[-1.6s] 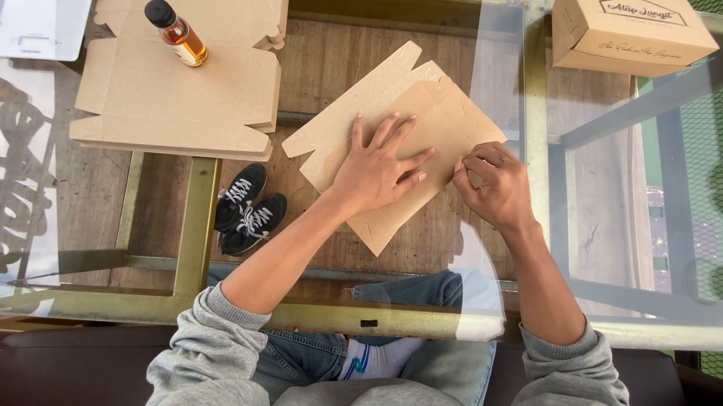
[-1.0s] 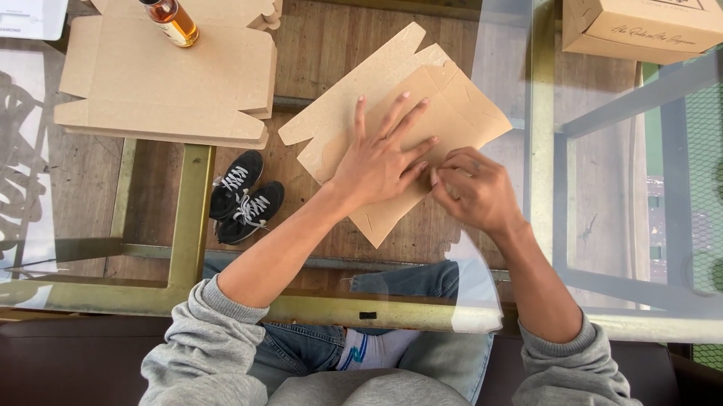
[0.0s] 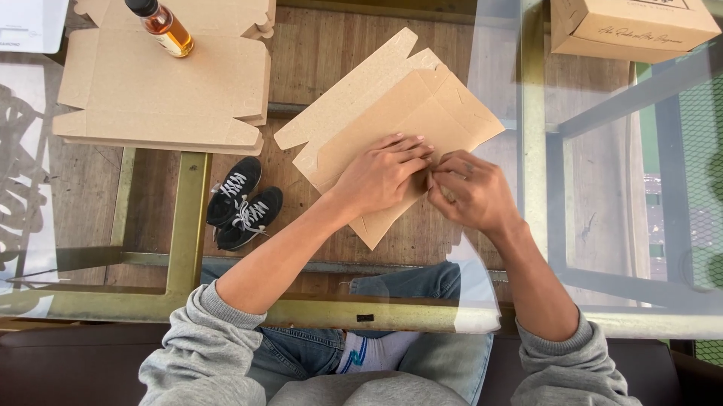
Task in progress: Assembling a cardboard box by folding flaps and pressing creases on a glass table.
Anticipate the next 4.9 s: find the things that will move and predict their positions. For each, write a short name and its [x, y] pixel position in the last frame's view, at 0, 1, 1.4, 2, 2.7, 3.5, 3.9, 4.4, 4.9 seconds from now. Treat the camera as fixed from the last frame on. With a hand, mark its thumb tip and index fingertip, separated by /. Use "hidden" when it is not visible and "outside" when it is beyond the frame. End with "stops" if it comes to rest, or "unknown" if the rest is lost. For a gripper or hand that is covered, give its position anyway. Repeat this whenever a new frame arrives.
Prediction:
left hand: [411, 170]/[429, 166] [424, 179]/[428, 165] stops
right hand: [431, 179]/[434, 184] [449, 167]/[449, 176] [437, 177]/[439, 185] [422, 189]/[426, 196] [415, 198]/[420, 202] [453, 161]/[455, 172] [464, 149]/[463, 160] [470, 144]/[470, 157] [471, 142]/[470, 151]

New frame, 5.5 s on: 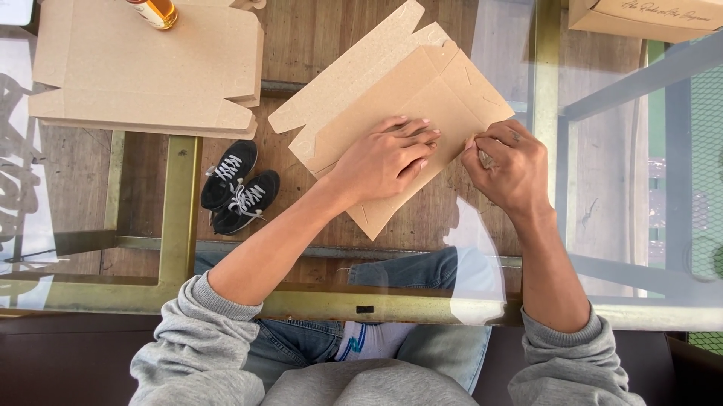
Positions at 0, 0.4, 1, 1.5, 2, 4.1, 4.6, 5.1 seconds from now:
right hand: [476, 139]/[474, 150] [473, 143]/[471, 155] [425, 181]/[430, 187] [431, 174]/[435, 179] [474, 136]/[474, 145] unknown

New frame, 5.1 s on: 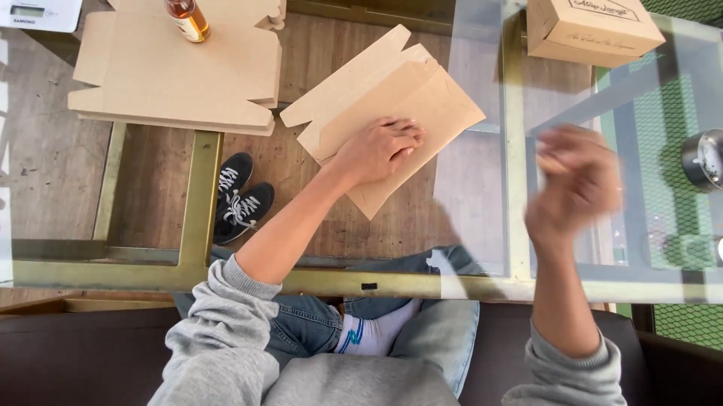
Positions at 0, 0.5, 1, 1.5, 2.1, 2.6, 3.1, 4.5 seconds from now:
flat brown cardboard box blank: [386, 118] [380, 105] [381, 110] [386, 113] stops
right hand: [553, 150]/[559, 164] [452, 129]/[453, 130] [438, 131]/[442, 124] [441, 137]/[443, 138] [449, 139]/[448, 147] [432, 158]/[431, 163] [445, 144]/[445, 151] [437, 150]/[436, 155]

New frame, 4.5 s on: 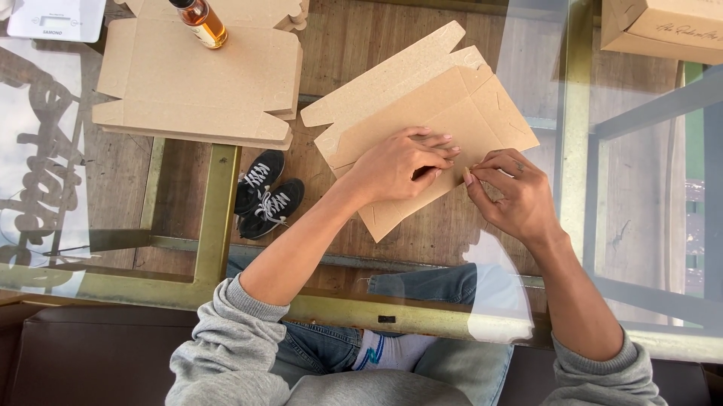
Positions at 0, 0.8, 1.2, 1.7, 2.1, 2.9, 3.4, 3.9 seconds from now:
right hand: [473, 173]/[472, 179] [454, 193]/[452, 192] [442, 199]/[442, 197] [474, 172]/[473, 171] [413, 227]/[410, 213] [484, 168]/[484, 170] [493, 157]/[492, 163] [494, 155]/[493, 163]

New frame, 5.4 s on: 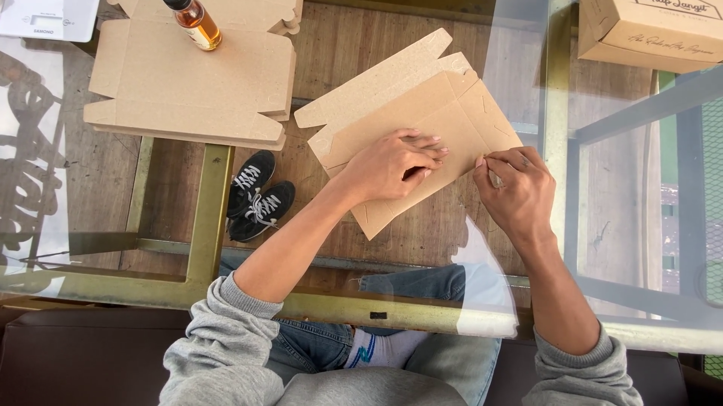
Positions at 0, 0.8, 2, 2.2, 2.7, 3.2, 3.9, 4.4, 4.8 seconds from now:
flat brown cardboard box blank: [410, 133] [410, 133] [410, 134] [410, 134] [411, 137] [414, 146] [423, 136] [437, 140] [439, 140]
left hand: [427, 174]/[439, 171] [428, 174]/[439, 171] [428, 174]/[440, 171] [428, 174]/[440, 171] [433, 176]/[441, 172] [403, 192]/[375, 124] [406, 195]/[413, 134] [424, 185]/[433, 158] [420, 180]/[428, 145]
right hand: [487, 160]/[483, 167] [478, 168]/[475, 175] [489, 161]/[486, 167] [463, 170]/[459, 169] [452, 170]/[490, 128] [453, 175]/[513, 120] [458, 178]/[521, 116] [486, 167]/[509, 146] [469, 178]/[502, 136]

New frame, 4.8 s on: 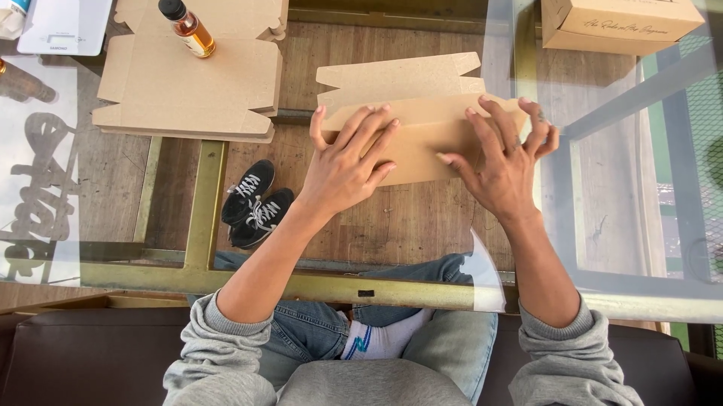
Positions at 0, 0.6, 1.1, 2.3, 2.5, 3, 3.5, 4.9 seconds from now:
flat brown cardboard box blank: [409, 121] [398, 111] [397, 105] [395, 105] [397, 104] [414, 117] [388, 195] [397, 185]
left hand: [396, 160]/[399, 124] [390, 172]/[385, 133] [386, 166]/[391, 158] [388, 165]/[390, 153] [367, 133]/[342, 98] [343, 127]/[294, 75] [297, 250]/[298, 240] [339, 154]/[351, 141]
right hand: [440, 155]/[466, 113] [434, 166]/[441, 148] [430, 172]/[432, 163] [422, 167]/[432, 150] [440, 150]/[486, 114] [458, 171]/[516, 129] [447, 274]/[436, 254] [448, 100]/[469, 82]

